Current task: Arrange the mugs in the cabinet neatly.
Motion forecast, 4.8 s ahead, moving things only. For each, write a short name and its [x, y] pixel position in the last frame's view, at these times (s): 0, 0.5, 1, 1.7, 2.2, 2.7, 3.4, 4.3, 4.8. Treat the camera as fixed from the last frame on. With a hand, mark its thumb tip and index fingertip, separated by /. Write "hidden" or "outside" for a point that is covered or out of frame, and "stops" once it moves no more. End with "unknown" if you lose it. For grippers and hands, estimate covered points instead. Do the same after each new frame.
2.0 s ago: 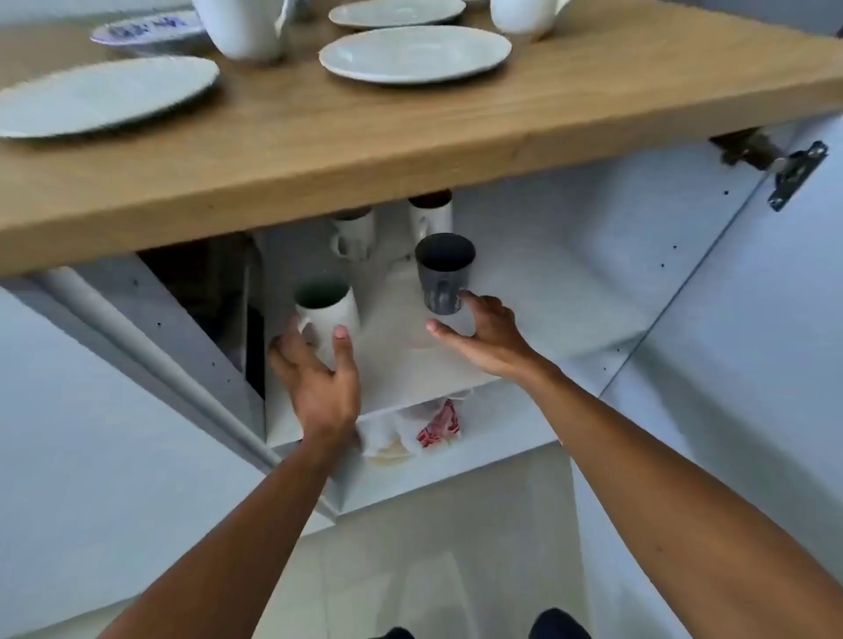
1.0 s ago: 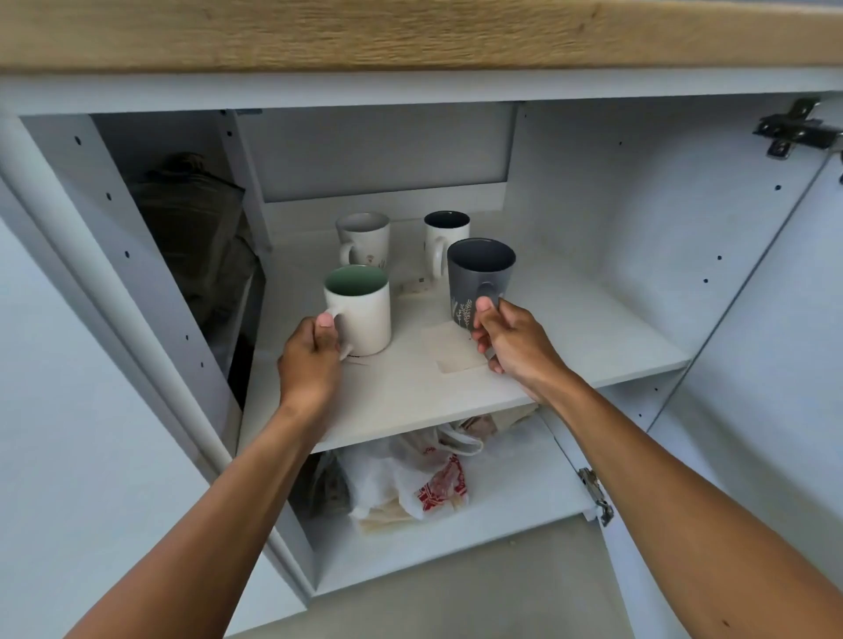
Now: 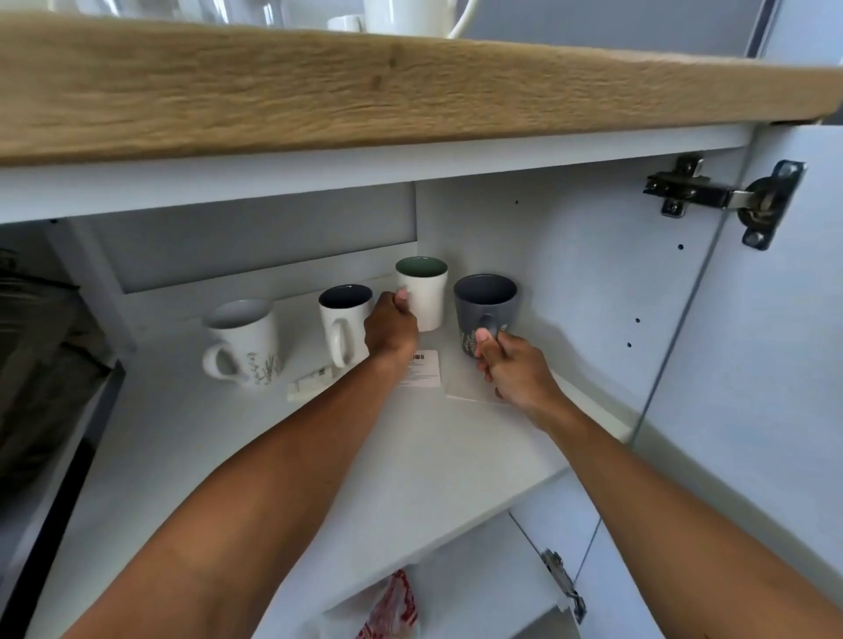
dark gray mug: [485, 311] [469, 293] [476, 290] [467, 302] stops
white mug with plant print: [245, 341] [245, 341] [245, 341] [245, 341] [245, 341] [245, 341] [245, 341] [272, 338] [407, 323]
white mug with navy interior: [346, 323] [346, 323] [346, 323] [346, 323] [346, 323] [346, 323] [346, 323] [385, 329] [536, 339]
left hand: [396, 288]/[400, 307] [399, 291]/[403, 303] [400, 291]/[404, 303] [414, 317]/[394, 292] [421, 375]/[410, 333] [314, 441]/[298, 385] [221, 359]/[206, 354] [239, 345]/[249, 367] [366, 325]/[373, 347]
right hand: [480, 327]/[477, 356] [458, 317]/[457, 339] [457, 308]/[456, 332] [444, 325]/[463, 328] [470, 406]/[501, 352] [428, 432]/[456, 361] [317, 372]/[344, 356] [398, 353]/[393, 385] [546, 367]/[528, 403]

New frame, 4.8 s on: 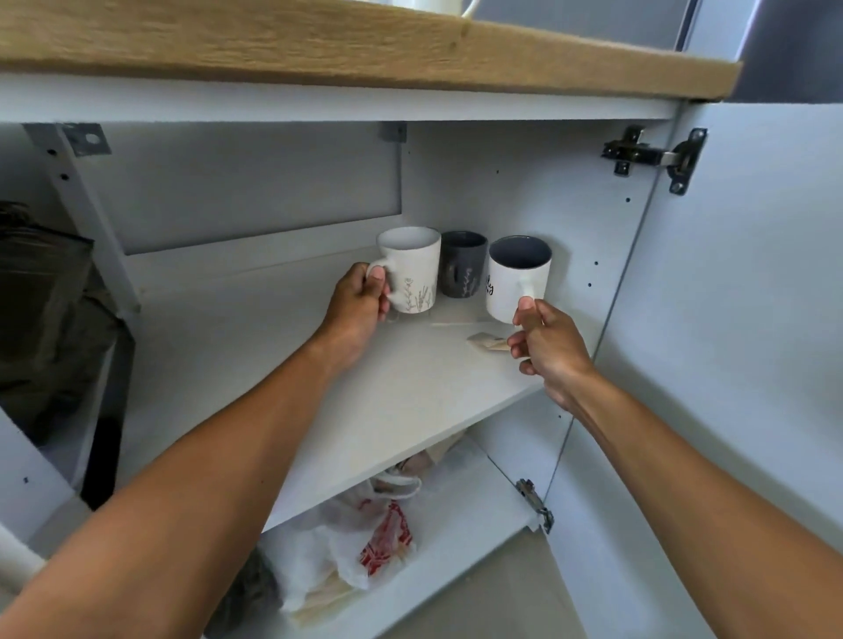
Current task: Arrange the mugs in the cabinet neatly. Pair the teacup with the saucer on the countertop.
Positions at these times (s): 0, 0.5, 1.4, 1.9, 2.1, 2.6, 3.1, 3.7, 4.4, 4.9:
white mug with plant print: [410, 269] [461, 283] [482, 281] [483, 279] [482, 280] [482, 279] stops
white mug with navy interior: [518, 278] [534, 296] [528, 300] stops
left hand: [377, 268]/[384, 286] [433, 283]/[439, 296] [455, 278]/[458, 294] [454, 276]/[461, 291] [455, 278]/[463, 293] [454, 280]/[461, 295] [420, 299]/[420, 301] [388, 365]/[357, 323] [440, 444]/[314, 291] unknown
right hand: [527, 295]/[513, 325] [542, 313]/[531, 341] [526, 303]/[515, 334] [512, 308]/[514, 343] [511, 320]/[530, 355] [508, 321]/[528, 355] [501, 344]/[522, 339] [493, 387]/[548, 330] unknown

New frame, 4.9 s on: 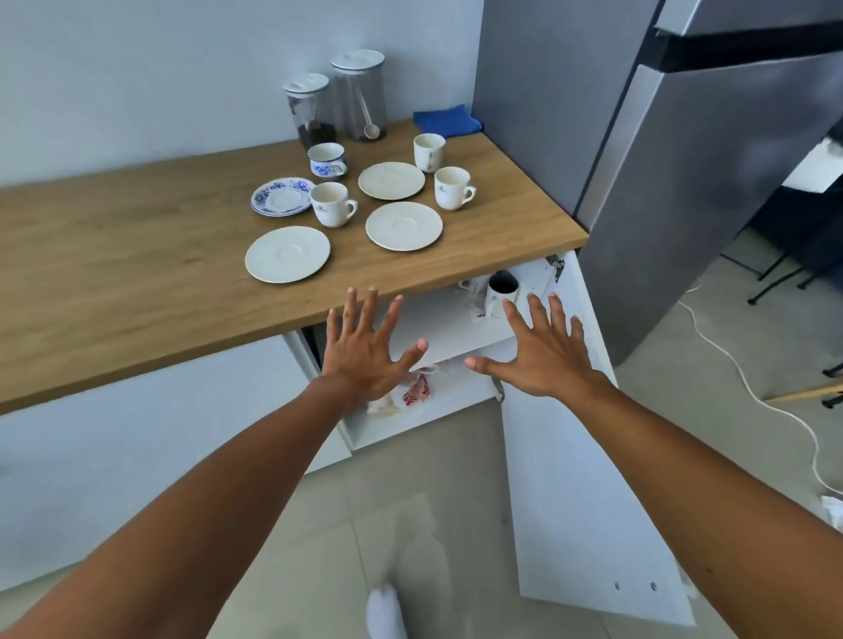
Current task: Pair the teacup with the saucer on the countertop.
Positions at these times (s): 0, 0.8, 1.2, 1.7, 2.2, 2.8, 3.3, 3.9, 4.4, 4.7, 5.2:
white teacup with logo: [453, 187] [453, 187] [453, 187] [444, 181] [407, 209] [406, 204] stops
white teacup with logo: [331, 204] [331, 204] [331, 204] [331, 204] [331, 204] [331, 204] [331, 204] [332, 203] [306, 195] [285, 234] [279, 233]
left hand: [423, 341]/[398, 293] [405, 220]/[382, 207] [384, 237]/[369, 229] [381, 232]/[369, 223] [380, 230]/[367, 224] [366, 226]/[354, 217] [277, 220]/[261, 211] [257, 252]/[247, 241] stops
right hand: [472, 360]/[508, 298] [450, 201]/[480, 181] [469, 186]/[471, 199] [460, 179]/[458, 186] [428, 205]/[429, 212] [417, 199]/[424, 194] [367, 180]/[372, 178] [342, 202]/[351, 203] [324, 188]/[336, 195] [308, 225]/[327, 228] [300, 229]/[305, 233]

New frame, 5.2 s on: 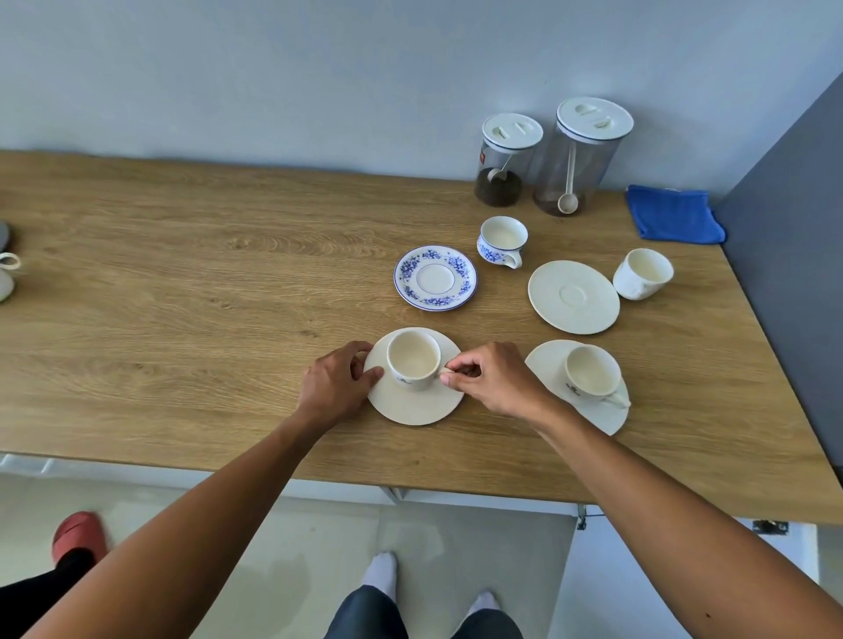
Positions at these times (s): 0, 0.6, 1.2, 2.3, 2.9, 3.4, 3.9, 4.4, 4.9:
blue floral teacup: [502, 241] [502, 241] [502, 239] [438, 262] stops
left hand: [378, 367]/[373, 345] [379, 325]/[374, 306] [407, 277]/[403, 257] [404, 277]/[404, 255] [403, 277]/[403, 256] [402, 241]/[401, 218] [539, 258]/[540, 228] [550, 292]/[543, 263] [541, 298]/[536, 268]
right hand: [441, 375]/[444, 377] [470, 331]/[482, 300] [509, 256]/[516, 263] [457, 279]/[453, 286] [453, 281]/[453, 286] [501, 267]/[516, 258] [637, 289]/[649, 289] [634, 282]/[637, 297] [662, 285]/[658, 283]

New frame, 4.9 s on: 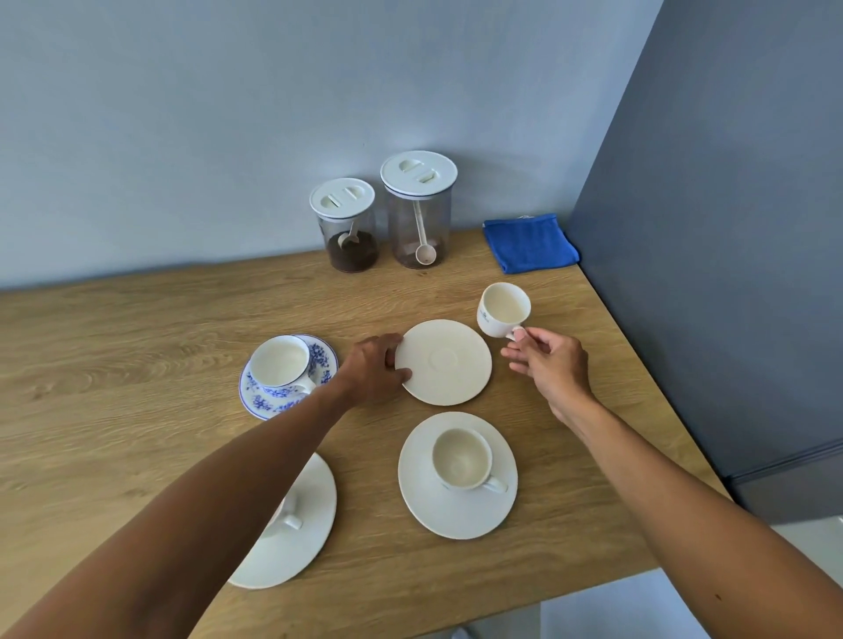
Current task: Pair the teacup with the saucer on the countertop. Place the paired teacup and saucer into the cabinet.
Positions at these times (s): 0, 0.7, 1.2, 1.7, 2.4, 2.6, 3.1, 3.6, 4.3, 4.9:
white teacup with logo: [462, 458] [462, 458] [462, 458] [462, 458] [462, 458] [462, 458] [458, 449] [453, 459] outside outside
small white teacup: [503, 310] [444, 343] stops
plain white saucer: [458, 476] [458, 476] [458, 476] [458, 476] [458, 476] [458, 474] [454, 469] [452, 479] outside outside
left hand: [409, 371]/[400, 336] [409, 369]/[400, 335] [406, 374]/[396, 341] [404, 421]/[402, 371] [428, 510]/[412, 432] [434, 522]/[411, 434] [432, 512]/[406, 426] [434, 544]/[407, 438] outside/[388, 603] outside
right hand: [519, 334]/[517, 329] [469, 360]/[464, 366] [462, 372]/[471, 350] [490, 423]/[502, 371] [496, 503]/[504, 427] [488, 529]/[489, 439] [480, 521]/[488, 426] [490, 538]/[495, 428] outside/[496, 623] outside

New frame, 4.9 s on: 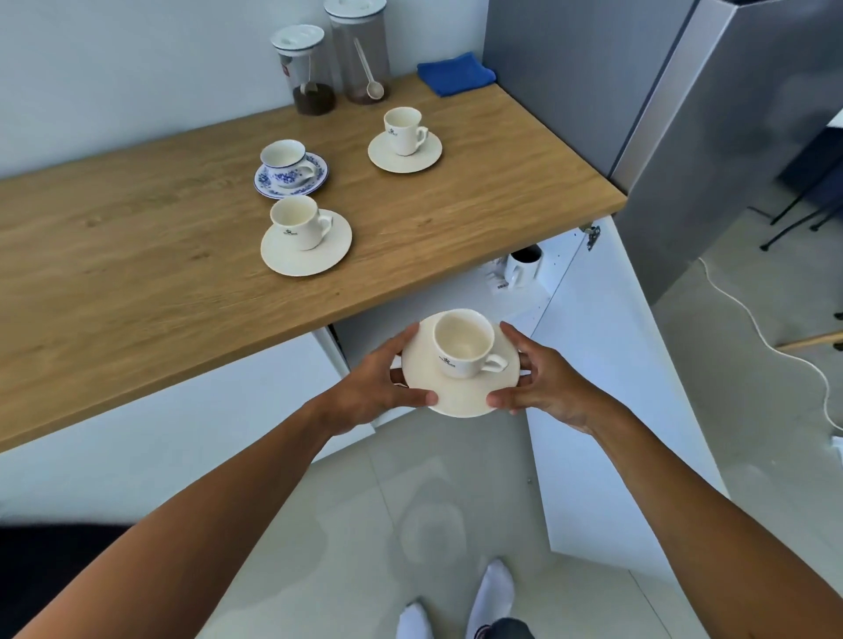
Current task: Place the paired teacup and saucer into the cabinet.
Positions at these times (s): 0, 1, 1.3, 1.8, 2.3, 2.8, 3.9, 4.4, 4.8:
white teacup with logo: [464, 343] [445, 311] [439, 287] [419, 253] [413, 236] [413, 231] [413, 229] [413, 229] hidden
plain white saucer: [461, 366] [446, 326] [441, 301] [421, 267] [414, 250] [414, 244] [414, 241] [414, 241] hidden
left hand: [437, 403]/[424, 329] [438, 347]/[425, 309] [429, 320]/[428, 291] [410, 278]/[401, 253] [413, 263]/[393, 236] [410, 256]/[393, 231] [412, 272]/[389, 240] [421, 310]/[400, 280] [435, 366]/[413, 326]
right hand: [491, 406]/[501, 329] [465, 340]/[467, 300] [456, 313]/[454, 283] [435, 272]/[439, 261] [424, 262]/[430, 236] [424, 258]/[428, 233] [430, 266]/[441, 244] [439, 316]/[443, 278] [467, 373]/[480, 320]

